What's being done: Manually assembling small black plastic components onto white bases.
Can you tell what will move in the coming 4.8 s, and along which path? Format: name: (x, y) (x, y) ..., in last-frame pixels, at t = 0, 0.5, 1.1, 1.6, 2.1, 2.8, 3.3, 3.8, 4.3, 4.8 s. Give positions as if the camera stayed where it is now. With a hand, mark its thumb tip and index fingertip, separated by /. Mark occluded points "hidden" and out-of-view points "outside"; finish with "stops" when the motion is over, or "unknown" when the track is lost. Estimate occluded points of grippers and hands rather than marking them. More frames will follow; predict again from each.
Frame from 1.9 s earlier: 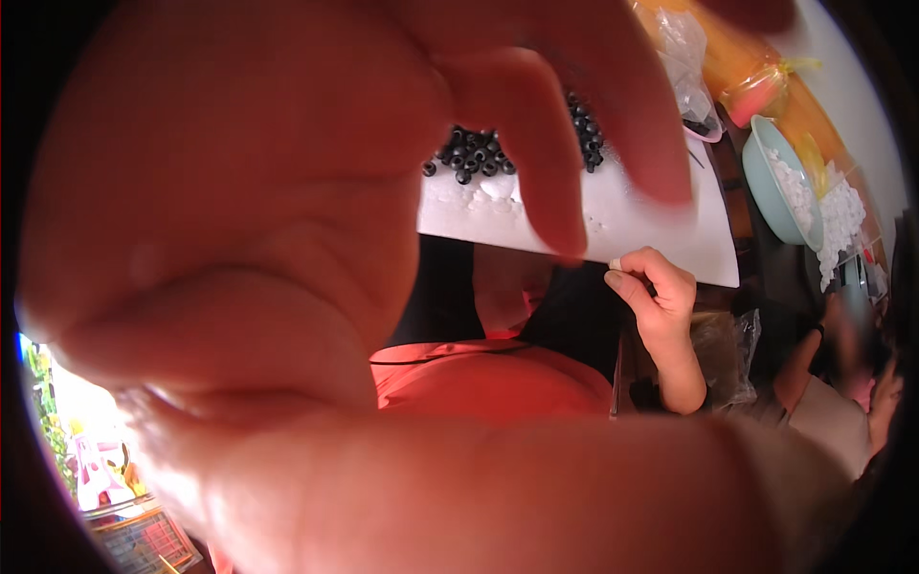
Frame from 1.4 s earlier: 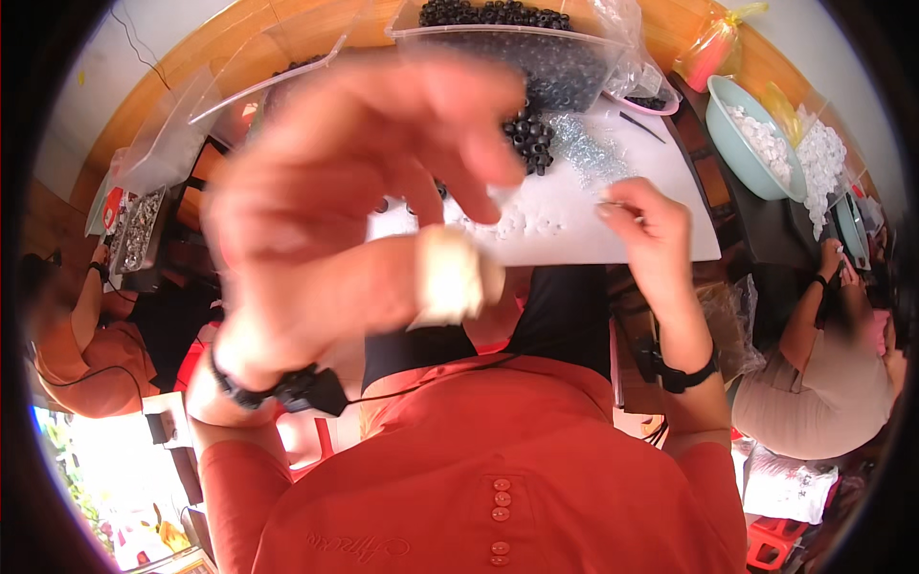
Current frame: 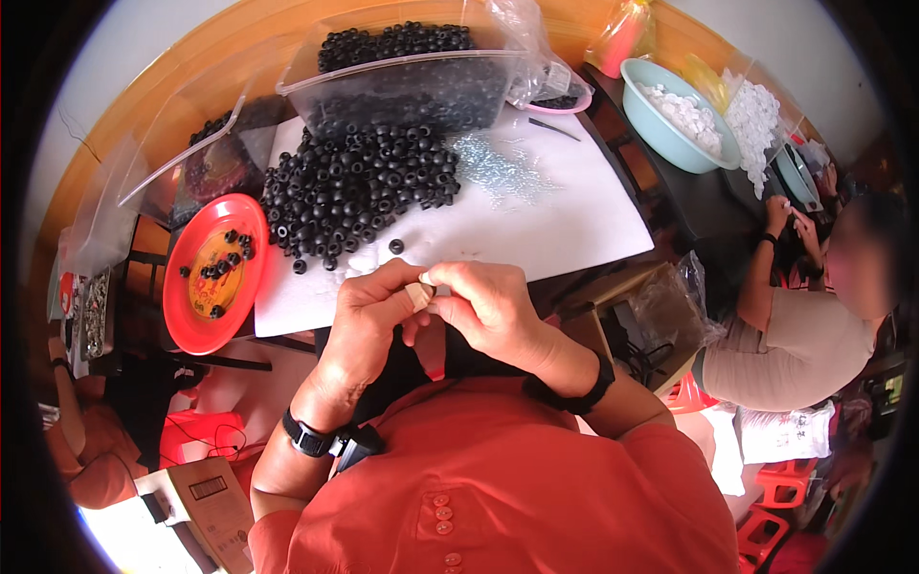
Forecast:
black round plastic bead: (428, 290) (432, 286) (435, 287) (406, 303) (385, 282) (362, 254) (372, 263) (383, 262) stops
left hand: (424, 286)/(438, 278) (426, 291)/(442, 275) (430, 286)/(441, 272) (404, 292)/(409, 284) (380, 280)/(393, 273) (364, 259)/(370, 243) (371, 270)/(374, 251) (380, 275)/(387, 253) (381, 267)/(387, 254) (384, 269)/(389, 255)
right hand: (437, 292)/(438, 278) (556, 211)/(561, 204) (502, 239)/(510, 230) (415, 309)/(401, 289) (452, 222)/(447, 216) (421, 212)/(413, 210) (414, 227)/(415, 221) (418, 231)/(422, 230) (419, 232)/(418, 230) (404, 246)/(396, 239)

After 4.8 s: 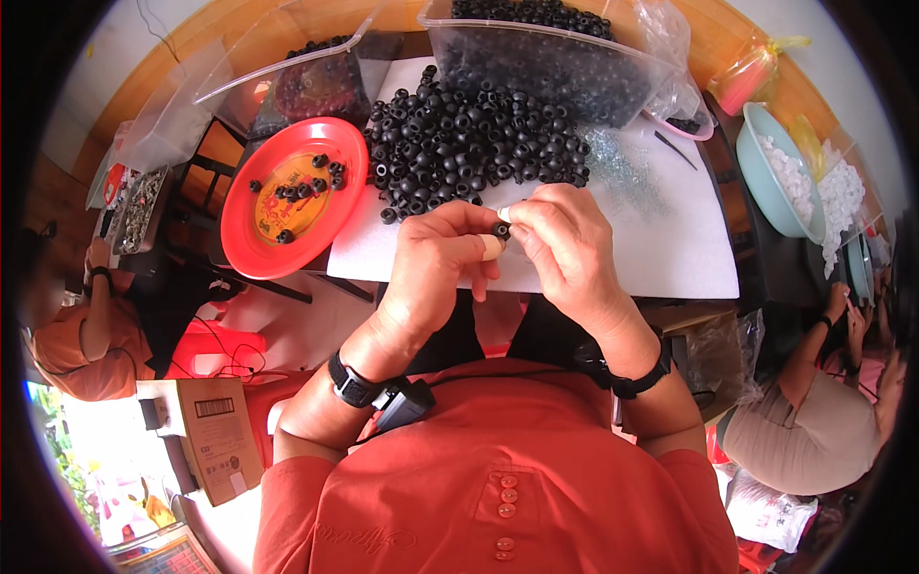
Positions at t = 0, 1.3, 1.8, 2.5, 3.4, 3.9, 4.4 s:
black round plastic bead: (501, 230) (491, 237) (487, 236) (508, 236) (520, 231) (517, 234) (513, 240)
small black plastic plunger: hidden hidden hidden hidden (533, 216) (524, 228) (518, 234)
left hand: (492, 238)/(498, 225) (470, 234)/(487, 229) (464, 233)/(484, 230) (498, 235)/(517, 224) (515, 236)/(519, 226) (517, 238)/(521, 228) (512, 241)/(515, 234)
right hand: (522, 221)/(518, 212) (532, 209)/(536, 206) (537, 218)/(536, 216) (543, 218)/(544, 213) (540, 219)/(553, 211) (532, 234)/(538, 223) (529, 235)/(537, 233)

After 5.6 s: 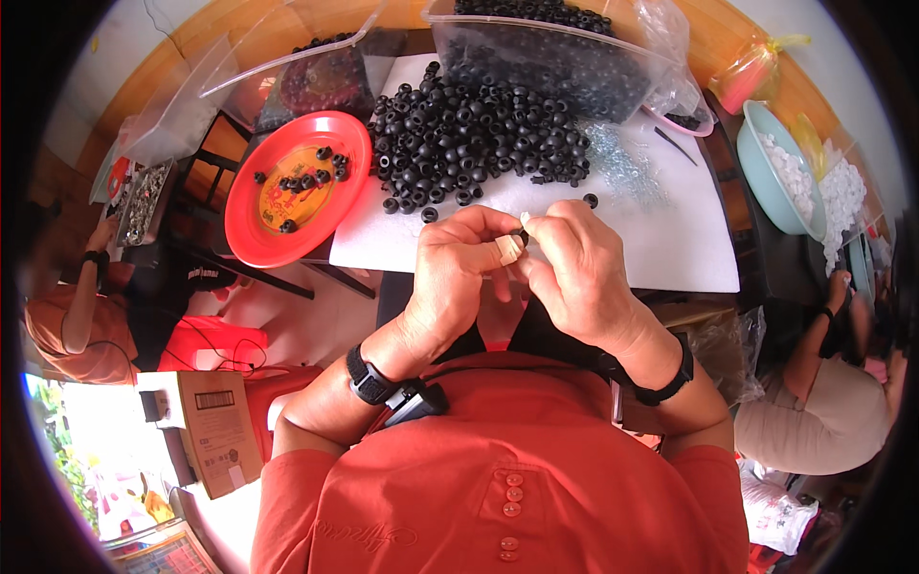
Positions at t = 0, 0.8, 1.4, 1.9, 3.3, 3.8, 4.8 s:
black round plastic bead: (520, 237) (524, 262) (338, 160) hidden hidden hidden hidden
black round plastic bead: (590, 201) (590, 201) (581, 199) (551, 257) (539, 231) (552, 235) hidden
small black plastic plunger: (524, 234) (415, 185) (345, 159) hidden hidden hidden hidden
tiny metal spring: hidden hidden hidden hidden hidden (614, 228) (573, 213)
left hand: (518, 237)/(519, 233) (521, 253)/(521, 263) (331, 170)/(329, 149) (552, 255)/(573, 229) (531, 243)/(539, 227) (548, 249)/(555, 230) (561, 209)/(565, 211)
right hand: (532, 259)/(543, 247) (513, 265)/(536, 268) (596, 201)/(599, 201) (564, 250)/(563, 247) (628, 224)/(628, 215) (618, 234)/(630, 217) (581, 217)/(584, 194)

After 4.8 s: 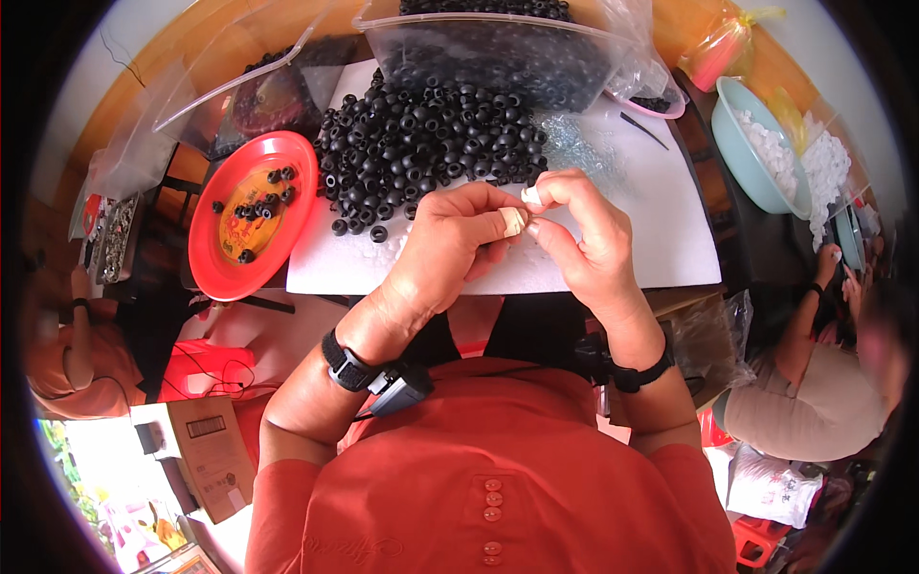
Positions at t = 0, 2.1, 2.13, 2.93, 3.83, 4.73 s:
tiny metal spring: (528, 217) (572, 217) (571, 218) (564, 225) (528, 240) hidden
left hand: (516, 213)/(522, 213) (511, 229)/(531, 213) (513, 232)/(533, 214) (477, 253)/(508, 233) (513, 258)/(526, 238) (486, 256)/(491, 241)
right hand: (539, 219)/(538, 196) (583, 220)/(599, 199) (583, 220)/(599, 199) (574, 229)/(587, 207) (534, 247)/(541, 228) (516, 192)/(515, 181)

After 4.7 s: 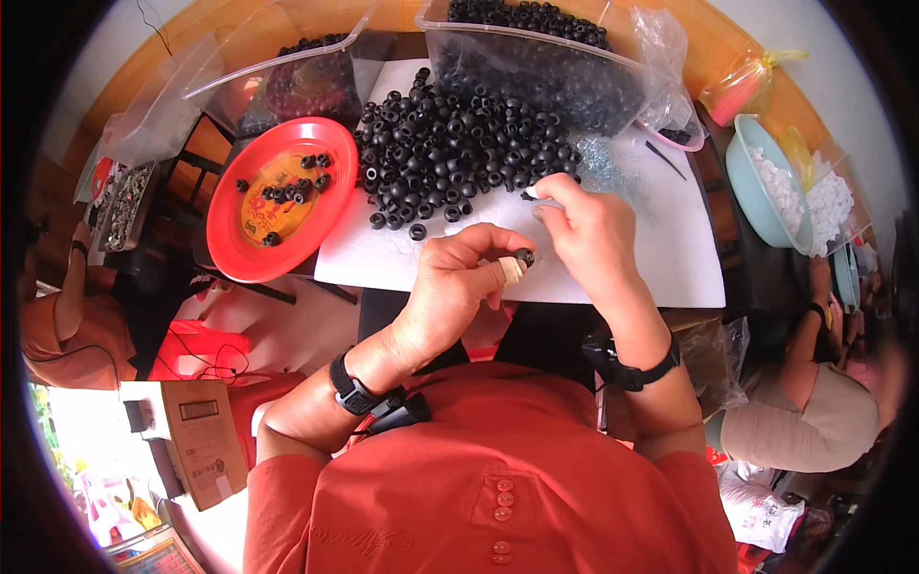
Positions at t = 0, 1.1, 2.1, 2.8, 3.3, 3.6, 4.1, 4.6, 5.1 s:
black round plastic bead: (523, 258) (512, 252) (500, 244) (502, 245) (505, 244) (531, 242) stops
small black plastic plunger: (528, 195) (521, 207) hidden (532, 230) (542, 224) (548, 220) (543, 226) (540, 236) (538, 239)
left hand: (520, 263)/(525, 249) (510, 259)/(513, 245) (493, 243)/(501, 234) (494, 246)/(502, 236) (501, 245)/(508, 236) (524, 242)/(536, 234) (525, 235)/(533, 231) (529, 243)/(528, 240) (527, 243)/(527, 239)
right hand: (549, 205)/(550, 194) (540, 213)/(537, 205) (531, 227)/(527, 217) (534, 238)/(543, 233) (546, 225)/(544, 225) (554, 227)/(557, 221) (548, 228)/(556, 222) (547, 244)/(552, 236) (549, 256)/(550, 241)

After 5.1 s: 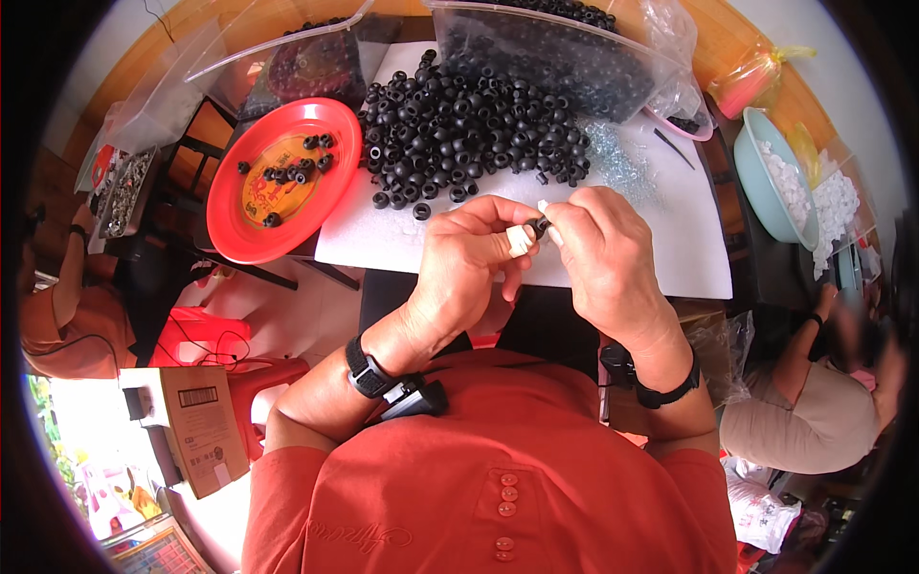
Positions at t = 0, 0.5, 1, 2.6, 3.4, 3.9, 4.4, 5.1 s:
black round plastic bead: (534, 228) (532, 228) (535, 236) (534, 236) (533, 234) (548, 242) (545, 252) (336, 143)
left hand: (533, 226)/(533, 222) (534, 229)/(533, 225) (530, 236)/(535, 227) (531, 231)/(531, 228) (527, 229)/(531, 224) (547, 238)/(548, 253) (546, 243)/(542, 258) (334, 159)/(326, 132)
right hand: (555, 240)/(557, 224) (551, 231)/(554, 220) (552, 220)/(553, 222) (555, 246)/(555, 225) (539, 256)/(555, 247) (550, 244)/(573, 243) (531, 256)/(556, 261) (633, 541)/(721, 537)

